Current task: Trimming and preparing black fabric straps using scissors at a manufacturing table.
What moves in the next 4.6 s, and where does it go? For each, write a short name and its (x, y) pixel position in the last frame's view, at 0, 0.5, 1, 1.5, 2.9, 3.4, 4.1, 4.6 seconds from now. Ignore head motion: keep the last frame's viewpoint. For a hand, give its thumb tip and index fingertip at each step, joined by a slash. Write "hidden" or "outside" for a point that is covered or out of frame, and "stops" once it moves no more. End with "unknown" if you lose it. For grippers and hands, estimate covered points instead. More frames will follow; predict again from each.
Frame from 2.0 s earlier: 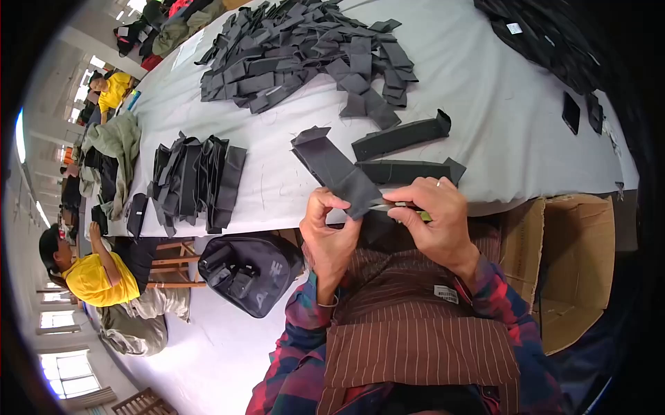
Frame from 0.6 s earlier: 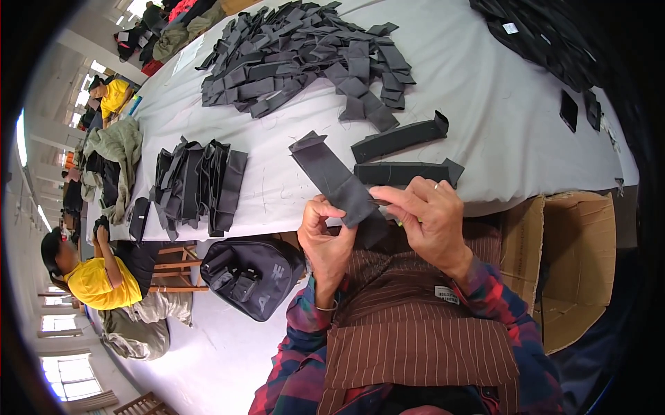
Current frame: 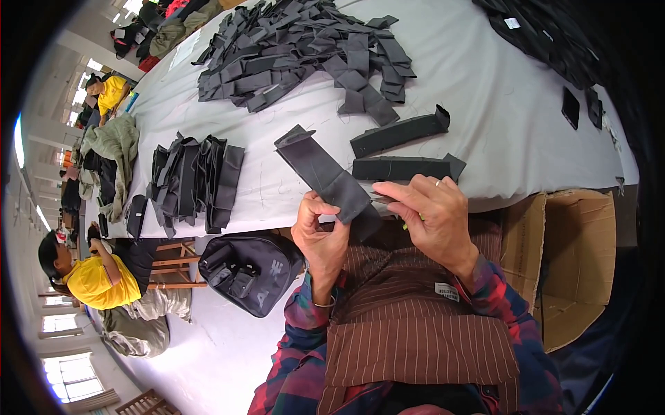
thread snips with yellow-green ribbon: (389, 201) (410, 191) (406, 193) (393, 200) (402, 194) (397, 193) (371, 194) (372, 109)
black fabric strap: (326, 178) (362, 191) (354, 216) (354, 221) (366, 201) (369, 203) (352, 204) (350, 161)
left hand: (350, 206)/(334, 210) (359, 204)/(346, 186) (332, 194)/(351, 191) (334, 201)/(359, 197) (351, 218)/(355, 177) (362, 218)/(361, 174) (335, 185)/(347, 183) (345, 171)/(345, 154)
right hand: (391, 207)/(381, 186) (399, 195)/(384, 181) (391, 202)/(387, 180) (381, 199)/(374, 186) (392, 196)/(387, 183) (385, 199)/(386, 188) (377, 185)/(371, 185) (352, 109)/(351, 128)

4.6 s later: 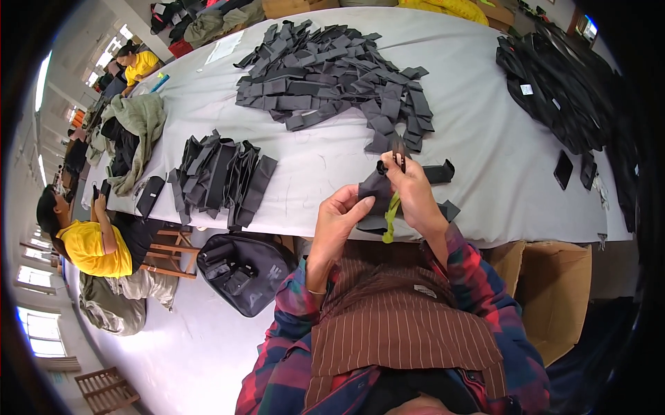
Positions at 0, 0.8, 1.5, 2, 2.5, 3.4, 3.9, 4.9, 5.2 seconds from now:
thread snips with yellow-green ribbon: (400, 158) (387, 184) (392, 208) (415, 179) (412, 184) (426, 167) (430, 174) (412, 202) (410, 214)
black fabric strap: (375, 194) (363, 175) (364, 175) (373, 169) (380, 175) (387, 171) (391, 163) (373, 201) (366, 210)
left hand: (370, 201)/(372, 188) (352, 199)/(344, 184) (353, 184)/(361, 176) (377, 191)/(372, 178) (382, 197)/(380, 185) (389, 204)/(389, 194) (390, 208)/(393, 195) (381, 198)/(372, 180) (368, 207)/(369, 193)
right hand: (386, 155)/(381, 169) (370, 196)/(372, 190) (379, 208)/(378, 201) (413, 187)/(413, 170) (411, 187)/(411, 176) (410, 169)/(420, 150) (412, 176)/(416, 156) (400, 207)/(402, 188) (408, 218)/(408, 205)

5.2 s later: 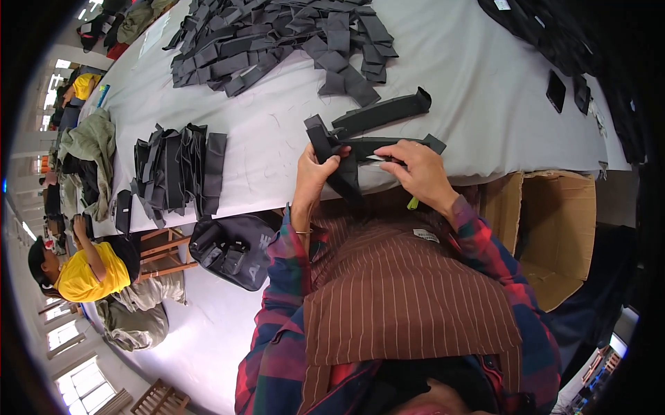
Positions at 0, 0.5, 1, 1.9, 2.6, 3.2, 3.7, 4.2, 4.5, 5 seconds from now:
thread snips with yellow-green ribbon: (387, 159) (366, 169) (365, 168) (362, 168) (363, 169) (361, 171) hidden hidden hidden hidden
right hand: (386, 164)/(383, 149) (369, 170)/(366, 165) (371, 169)/(371, 164) (366, 167)/(367, 166) (366, 167)/(366, 166) (365, 167)/(366, 167) (366, 168)/(362, 166) (366, 169)/(362, 167) (365, 168)/(361, 164) (350, 180)/(353, 171)

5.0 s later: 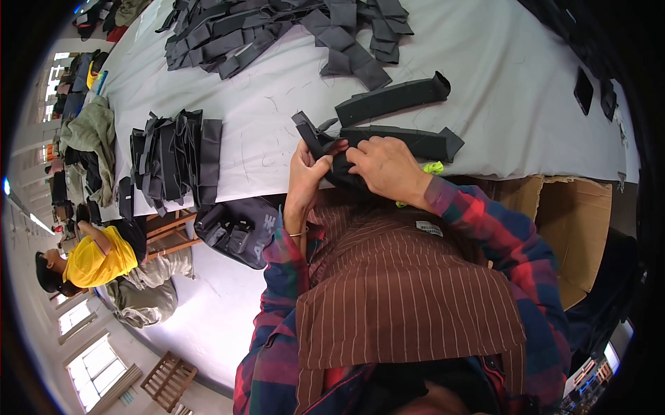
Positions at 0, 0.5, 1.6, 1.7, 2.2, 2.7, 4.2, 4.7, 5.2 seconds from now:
thread snips with yellow-green ribbon: hidden hidden (376, 172) (383, 165) (382, 164) (412, 142) (370, 169) (345, 133) (344, 131)
black fabric strap: (332, 158) (330, 159) (307, 176) (305, 182) (276, 161) (161, 152) hidden hidden hidden
black fabric strap: (403, 141) (403, 141) (403, 141) (403, 141) (403, 141) (385, 142) (321, 141) (318, 160) (321, 168)
left hand: (329, 158)/(330, 134) (326, 162)/(326, 135) (297, 183)/(303, 152) (295, 187)/(299, 153) (269, 159)/(249, 129) (175, 142)/(165, 130) (297, 138)/(326, 118) (285, 150)/(326, 138) (285, 155)/(333, 150)
right hand: (354, 170)/(357, 160) (349, 170)/(351, 163) (372, 184)/(368, 171) (377, 170)/(370, 156) (369, 176)/(357, 158) (410, 161)/(408, 129) (351, 189)/(359, 157) (342, 140)/(335, 123) (343, 134)/(338, 124)

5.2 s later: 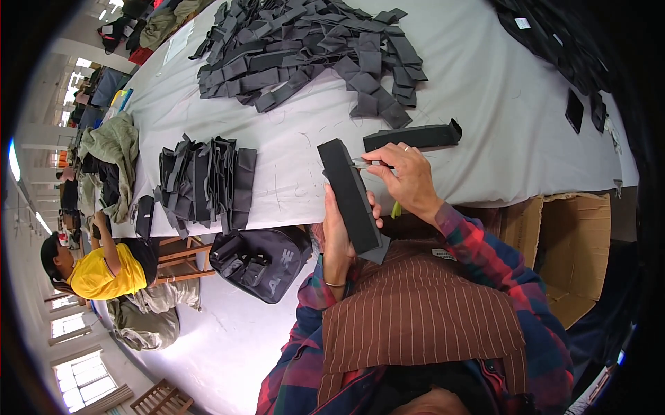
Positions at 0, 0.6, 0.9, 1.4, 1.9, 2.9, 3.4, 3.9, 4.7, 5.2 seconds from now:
thread snips with yellow-green ribbon: (374, 165) (376, 163) (376, 164) (377, 166) (386, 165) (409, 195) (429, 171) (384, 198) (378, 207) (371, 210)
black fabric strap: (351, 199) (353, 200) (353, 200) (357, 201) (355, 199) (359, 197) (342, 189) (346, 191) (351, 190) (352, 191)
left hand: (320, 186)/(362, 183) (322, 186)/(363, 180) (323, 187)/(359, 172) (327, 188)/(369, 185) (326, 188)/(361, 174) (326, 185)/(371, 192) (314, 179)/(352, 179) (317, 181)/(346, 175) (322, 179)/(352, 174) (322, 181)/(351, 172)
right hand: (373, 168)/(369, 159) (376, 168)/(374, 158) (376, 169)/(375, 157) (378, 169)/(375, 159) (386, 167)/(385, 157) (395, 193)/(382, 188) (425, 174)/(414, 157) (386, 205)/(382, 193) (379, 211)/(376, 202) (373, 214)/(370, 206)

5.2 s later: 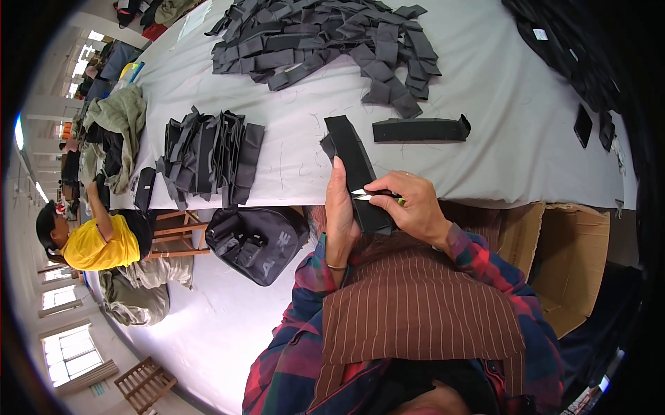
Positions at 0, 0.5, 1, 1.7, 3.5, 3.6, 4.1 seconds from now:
thread snips with yellow-green ribbon: (375, 194) (382, 160) (396, 146) (430, 124) (415, 117) (416, 121) (414, 179)
black fabric strap: (357, 174) (362, 178) (366, 187) (348, 128) (391, 173) (388, 171) (373, 161)
left hand: (328, 161)/(358, 156) (339, 165)/(363, 159) (340, 171)/(365, 170) (321, 171)/(332, 143) (389, 201)/(387, 186) (387, 198)/(384, 185) (377, 186)/(374, 172)
right hand: (376, 198)/(374, 189) (380, 167)/(381, 156) (386, 148)/(386, 139) (409, 130)/(407, 131) (406, 119)/(407, 108) (405, 123)/(406, 108) (410, 185)/(407, 170)

